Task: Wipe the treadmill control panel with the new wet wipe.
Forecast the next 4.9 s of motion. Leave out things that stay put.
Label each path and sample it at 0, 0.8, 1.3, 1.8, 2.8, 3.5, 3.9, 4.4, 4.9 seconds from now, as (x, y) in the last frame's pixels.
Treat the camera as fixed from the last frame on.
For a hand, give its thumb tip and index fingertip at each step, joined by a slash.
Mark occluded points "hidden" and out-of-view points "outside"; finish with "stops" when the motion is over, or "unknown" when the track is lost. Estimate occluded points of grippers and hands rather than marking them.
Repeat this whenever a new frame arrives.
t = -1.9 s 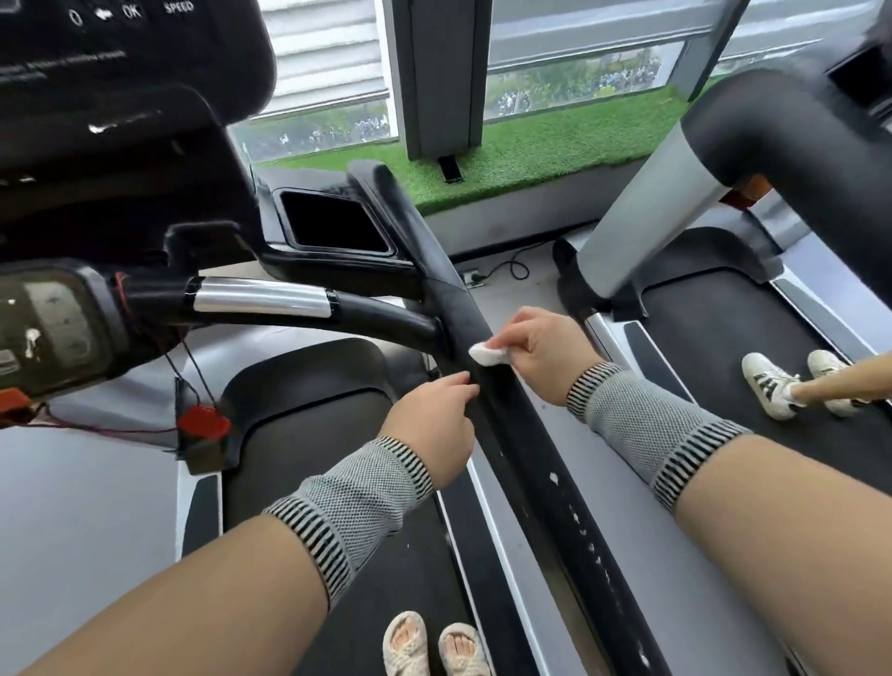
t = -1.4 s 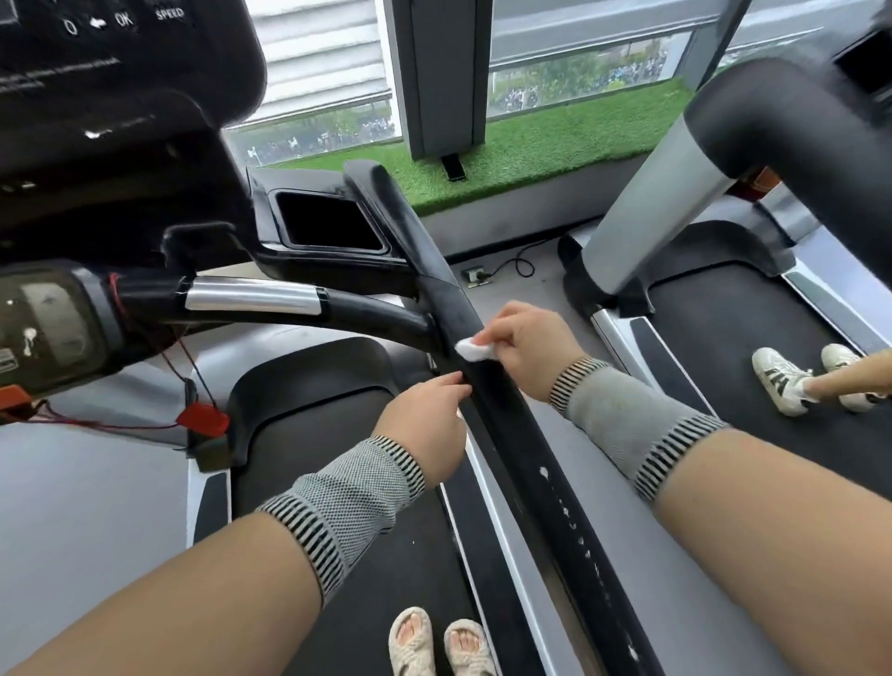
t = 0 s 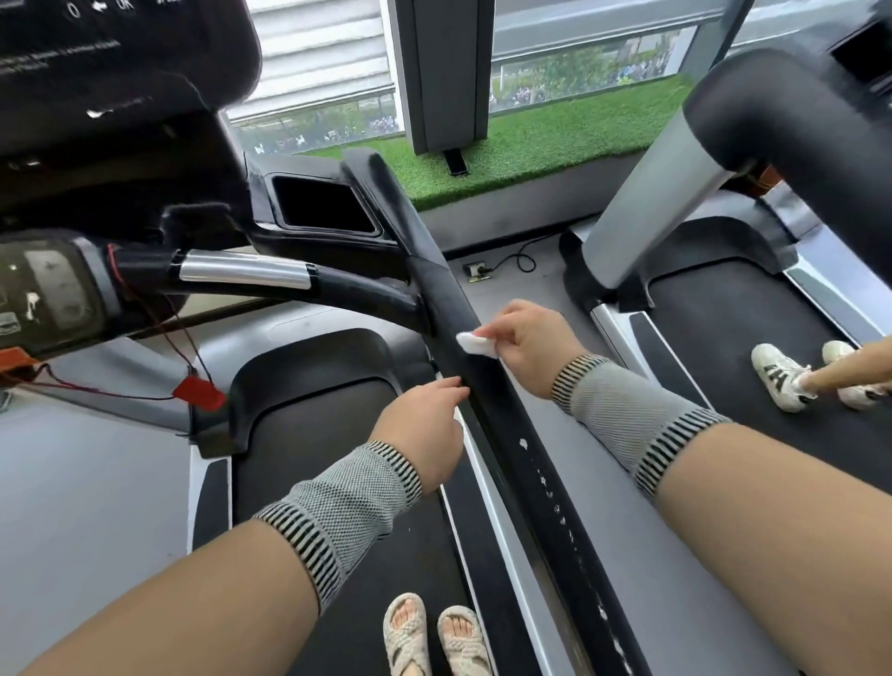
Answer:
white wet wipe: (475, 343) (495, 406) (488, 383) (489, 379) (478, 403) (532, 489) (534, 500) (542, 508) (540, 510)
left hand: (448, 410)/(471, 375) (452, 411)/(474, 377) (457, 420)/(478, 384) (461, 429)/(483, 394) (468, 447)/(492, 416) (475, 469)/(502, 430) (481, 484)/(506, 440) (481, 483)/(505, 445) (490, 503)/(512, 457)
right hand: (492, 337)/(473, 334) (509, 389)/(489, 391) (501, 371)/(484, 371) (507, 364)/(486, 365) (496, 394)/(477, 396) (553, 476)/(530, 485) (559, 497)/(533, 501) (563, 499)/(538, 505) (558, 488)/(532, 493)

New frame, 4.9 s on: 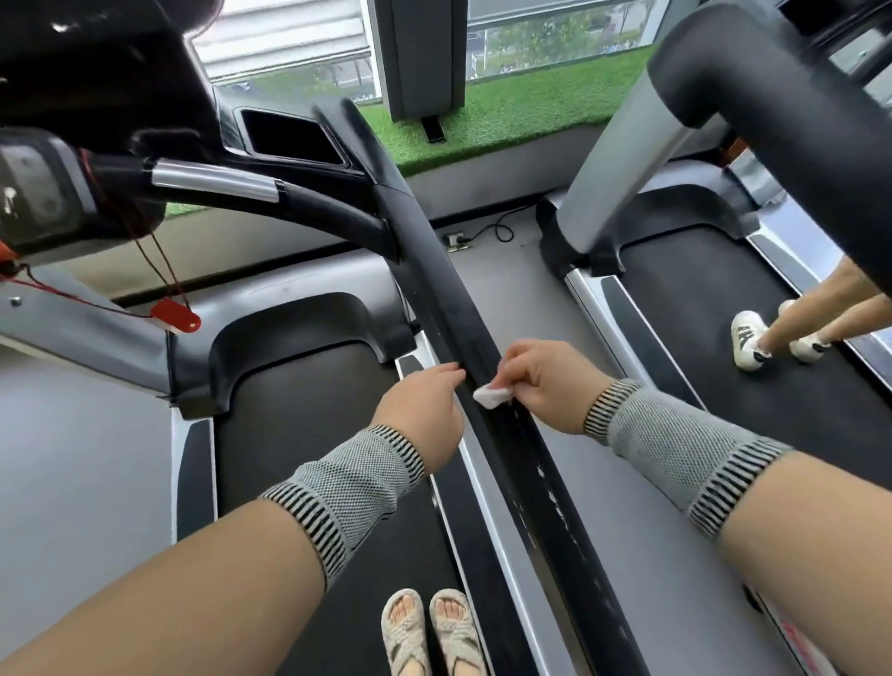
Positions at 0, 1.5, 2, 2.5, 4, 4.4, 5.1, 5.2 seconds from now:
white wet wipe: (491, 397) (514, 392) (502, 412) (503, 403) (525, 487) (544, 487) (534, 470) (562, 522)
left hand: (446, 391)/(468, 357) (512, 459)/(503, 435) (515, 469)/(501, 432) (518, 470)/(504, 435) (537, 534)/(512, 500) (538, 535)/(509, 502) (539, 535)/(512, 502) (541, 536)/(519, 503)
right hand: (507, 377)/(485, 384) (524, 390)/(511, 393) (519, 408)/(497, 400) (520, 392)/(501, 388) (541, 480)/(514, 486) (559, 485)/(533, 488) (553, 458)/(525, 460) (579, 514)/(554, 521)

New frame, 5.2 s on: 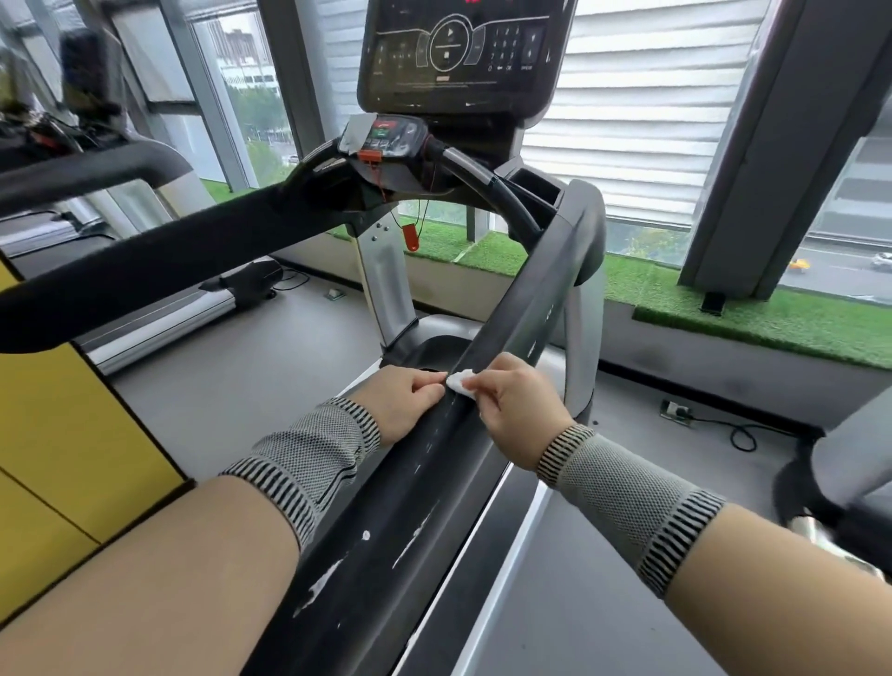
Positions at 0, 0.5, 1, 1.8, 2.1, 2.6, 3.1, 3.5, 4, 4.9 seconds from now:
white wet wipe: (460, 382) (457, 382) (470, 344) (467, 367) (443, 404) (467, 389) (432, 405) (437, 383) (410, 415) (409, 441)
left hand: (442, 384)/(454, 373) (444, 385)/(451, 382) (429, 406)/(440, 396) (427, 406)/(438, 399) (429, 405)/(444, 400) (426, 405)/(438, 415) (405, 442)/(415, 430) (404, 441)/(417, 435) (405, 445)/(418, 442) (382, 462)/(403, 445)
right hand: (474, 385)/(458, 382) (469, 367)/(453, 367) (485, 336)/(468, 334) (480, 366)/(467, 358) (461, 397)/(443, 391) (477, 394)/(467, 381) (440, 403)/(421, 395) (452, 379)/(428, 375) (418, 415)/(399, 413) (429, 438)/(414, 427)

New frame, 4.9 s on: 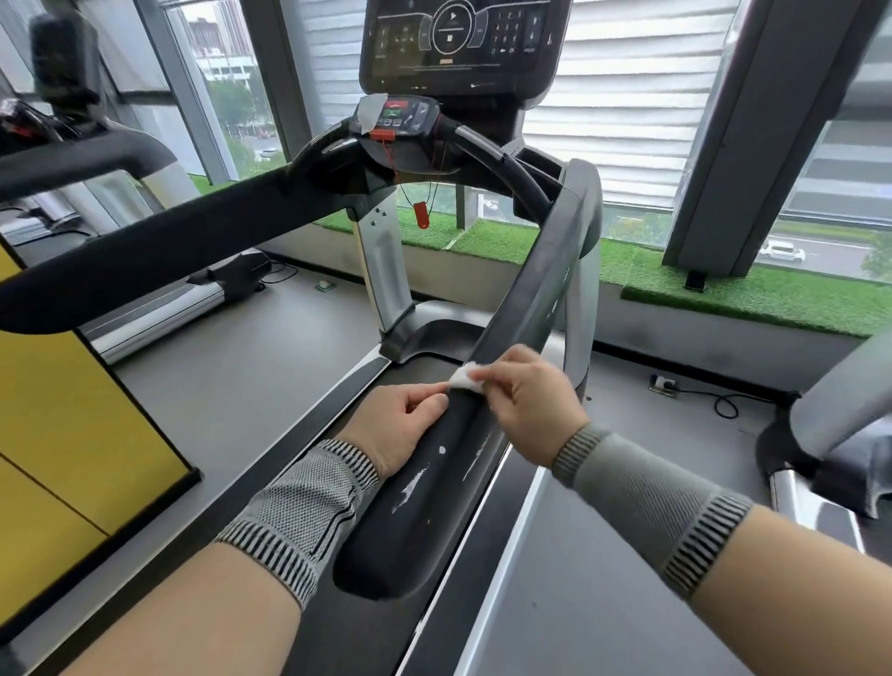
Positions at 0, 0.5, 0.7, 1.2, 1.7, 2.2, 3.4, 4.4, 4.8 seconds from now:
white wet wipe: (466, 378) (489, 357) (465, 393) (465, 369) (456, 375) (443, 416) (416, 453) (448, 429) (422, 455)
left hand: (444, 396)/(459, 383) (437, 410)/(443, 399) (454, 484)/(427, 409) (443, 479)/(425, 409) (442, 480)/(426, 412) (451, 489)/(414, 394) (413, 528)/(398, 465) (400, 564)/(388, 474) (401, 561)/(387, 474)
right hand: (485, 373)/(469, 365) (506, 357)/(493, 348) (479, 392)/(463, 385) (482, 366)/(465, 361) (467, 368)/(451, 365) (457, 420)/(440, 412) (424, 453)/(404, 448) (465, 437)/(453, 425) (441, 458)/(428, 451)

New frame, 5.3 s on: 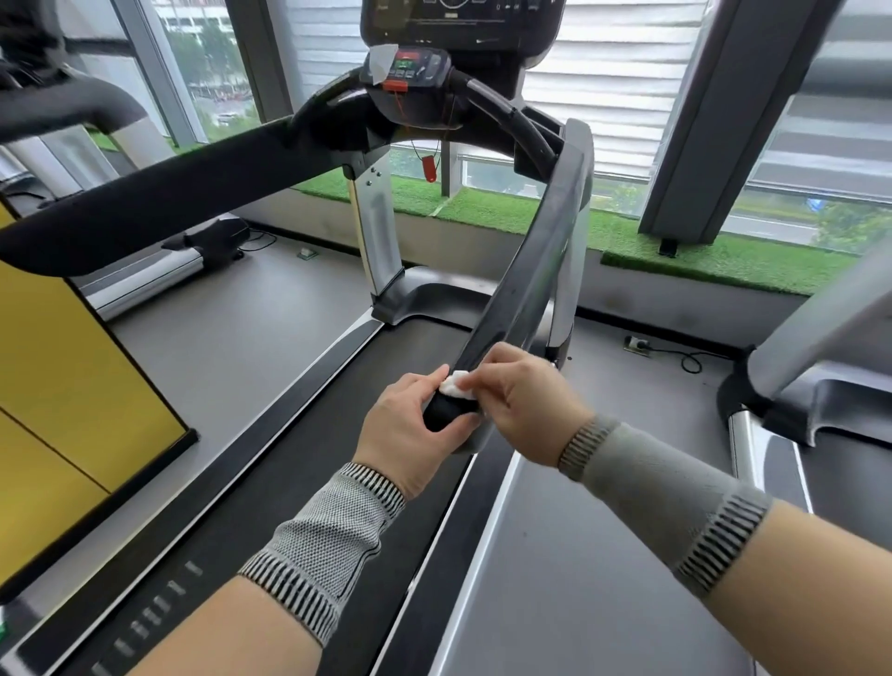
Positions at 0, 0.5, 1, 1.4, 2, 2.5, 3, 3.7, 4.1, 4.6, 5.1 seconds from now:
white wet wipe: (456, 386) (482, 350) (464, 384) (472, 388) (475, 369) (501, 350) (521, 324) (457, 354) (428, 413) (420, 436) (427, 429)
left hand: (479, 415)/(449, 363) (427, 416)/(440, 391) (453, 376)/(460, 357) (460, 366)/(446, 367) (465, 332)/(448, 332) (472, 333)/(475, 335) (483, 329)/(481, 309) (423, 390)/(436, 380) (412, 403)/(428, 396) (395, 414)/(422, 405) (401, 409)/(427, 404)
right hand: (466, 383)/(450, 385) (498, 352)/(485, 345) (458, 384)/(457, 368) (453, 394)/(468, 379) (472, 370)/(487, 361) (509, 336)/(528, 337) (520, 317)/(528, 317) (463, 347)/(457, 343) (437, 414)/(422, 415) (429, 442)/(425, 443) (442, 431)/(433, 433)

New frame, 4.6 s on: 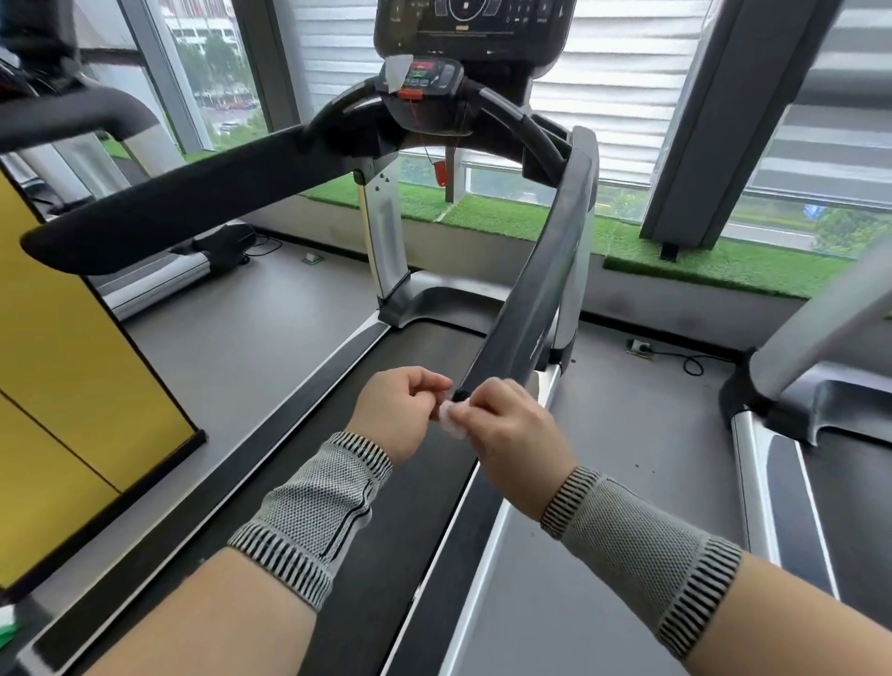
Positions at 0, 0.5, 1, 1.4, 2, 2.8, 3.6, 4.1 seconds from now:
white wet wipe: (452, 415) (458, 409) (511, 442) (507, 435) (505, 400) (514, 374) (527, 392) (533, 382)
left hand: (425, 397)/(451, 389) (431, 392)/(456, 387) (452, 382)/(466, 369) (464, 370)/(478, 352) (486, 343)/(504, 326) (499, 345)/(502, 314) (518, 364)/(515, 314) (513, 348)/(505, 303)
right hand: (460, 420)/(456, 421) (472, 411)/(463, 413) (527, 438)/(524, 444) (514, 432)/(515, 442) (514, 418)/(506, 410) (525, 393)/(515, 381) (527, 383)/(525, 391) (533, 376)/(533, 383)

